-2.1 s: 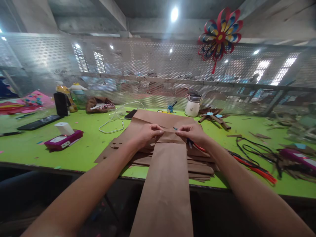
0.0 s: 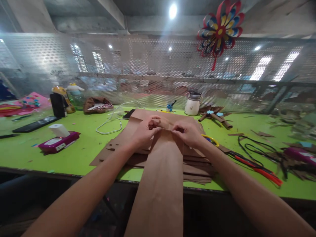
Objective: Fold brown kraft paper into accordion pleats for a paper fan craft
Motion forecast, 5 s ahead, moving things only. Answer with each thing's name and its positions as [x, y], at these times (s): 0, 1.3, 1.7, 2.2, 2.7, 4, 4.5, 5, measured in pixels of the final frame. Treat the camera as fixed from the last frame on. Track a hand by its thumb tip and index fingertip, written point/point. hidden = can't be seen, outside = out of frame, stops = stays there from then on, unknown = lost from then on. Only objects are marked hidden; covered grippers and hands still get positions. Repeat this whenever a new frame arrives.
long brown kraft paper strip: [161, 176] [160, 185] [160, 188] [159, 193] [166, 197] [169, 191] stops
left hand: [162, 130]/[161, 119] [161, 136]/[160, 138] [161, 141]/[160, 141] [164, 142]/[163, 144] [165, 142]/[166, 141] [160, 141]/[158, 144] stops
right hand: [174, 132]/[173, 134] [171, 138]/[170, 140] [171, 142]/[168, 145] [173, 142]/[172, 145] [168, 140]/[168, 141] [178, 146]/[179, 145] [179, 143]/[178, 144] [175, 144]/[176, 145]

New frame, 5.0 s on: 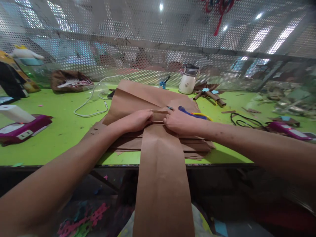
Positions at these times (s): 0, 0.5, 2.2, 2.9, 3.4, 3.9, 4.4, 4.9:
long brown kraft paper strip: [162, 167] [162, 166] [163, 172] [157, 158] [158, 158] [159, 158] [163, 160] [164, 158]
left hand: [152, 120]/[149, 123] [151, 121]/[150, 124] [152, 120]/[149, 121] [150, 111]/[155, 107] [153, 111]/[151, 114] [154, 112]/[156, 112] [154, 112]/[156, 109] [150, 107]/[153, 106]
right hand: [169, 124]/[170, 125] [169, 124]/[171, 124] [170, 128]/[170, 126] [172, 111]/[169, 108] [162, 113]/[160, 112] [162, 112]/[162, 112] [163, 112]/[163, 111] [175, 103]/[177, 106]

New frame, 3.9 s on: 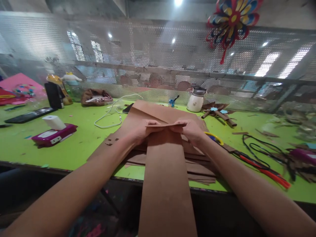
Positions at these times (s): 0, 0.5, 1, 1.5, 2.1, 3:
long brown kraft paper strip: [166, 175] [170, 178] [171, 176] [172, 171] [164, 172] [162, 169]
left hand: [165, 129]/[166, 128] [165, 128]/[166, 125] [161, 124]/[163, 123] unknown
right hand: [172, 129]/[171, 129] [173, 129]/[172, 128] [184, 122]/[186, 125] [187, 122]/[178, 117] [171, 125]/[168, 107] [186, 114]/[177, 111]

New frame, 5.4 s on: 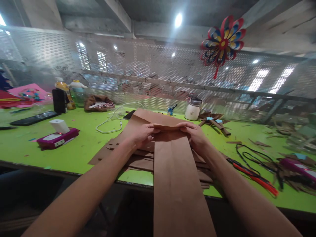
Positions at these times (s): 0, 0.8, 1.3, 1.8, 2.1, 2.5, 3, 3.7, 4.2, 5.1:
long brown kraft paper strip: [177, 178] [164, 178] [164, 176] [161, 176] [162, 177] [164, 177] [168, 176] [168, 176] [168, 176] [163, 176]
right hand: [180, 129]/[178, 126] [178, 132]/[175, 126] [179, 128]/[176, 125] [179, 132]/[176, 125] [176, 135]/[175, 131] [176, 134]/[174, 130] [177, 132]/[175, 128] stops

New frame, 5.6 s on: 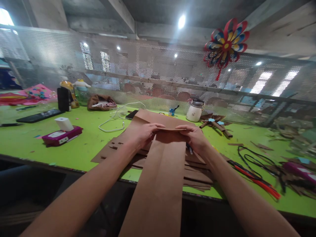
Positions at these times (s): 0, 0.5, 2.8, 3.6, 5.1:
long brown kraft paper strip: [161, 176] [160, 175] [159, 176] [157, 181] [156, 187]
right hand: [179, 133]/[177, 129] [179, 131]/[177, 126] [179, 135]/[175, 129] [180, 141]/[171, 141] [174, 140]/[175, 143]

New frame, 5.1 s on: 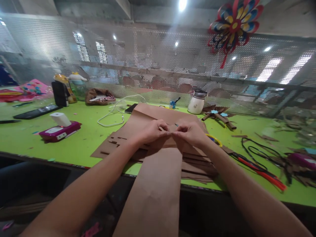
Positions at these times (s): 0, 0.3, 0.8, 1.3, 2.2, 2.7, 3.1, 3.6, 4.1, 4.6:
long brown kraft paper strip: [157, 180] [154, 183] [160, 185] [169, 186] [168, 181] [170, 180] [169, 180] stops
left hand: [171, 133]/[168, 134] [170, 135]/[166, 137] [165, 136]/[163, 139] [170, 136]/[167, 141] [171, 134]/[177, 131] [172, 133]/[176, 126] [174, 133]/[177, 128] [172, 130]/[175, 128] [171, 129]/[173, 129] [170, 128]/[173, 127]
right hand: [174, 133]/[176, 137] [176, 136]/[177, 139] [179, 136]/[180, 140] [177, 137]/[179, 141] [181, 130]/[178, 130] unknown

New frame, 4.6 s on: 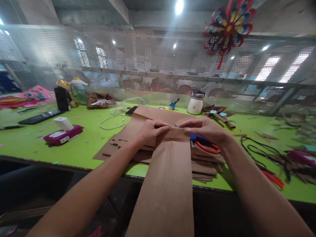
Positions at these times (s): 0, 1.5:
long brown kraft paper strip: [167, 178] [154, 166]
left hand: [169, 129]/[172, 128] [157, 114]/[164, 115]
right hand: [187, 132]/[179, 127] [183, 120]/[183, 124]

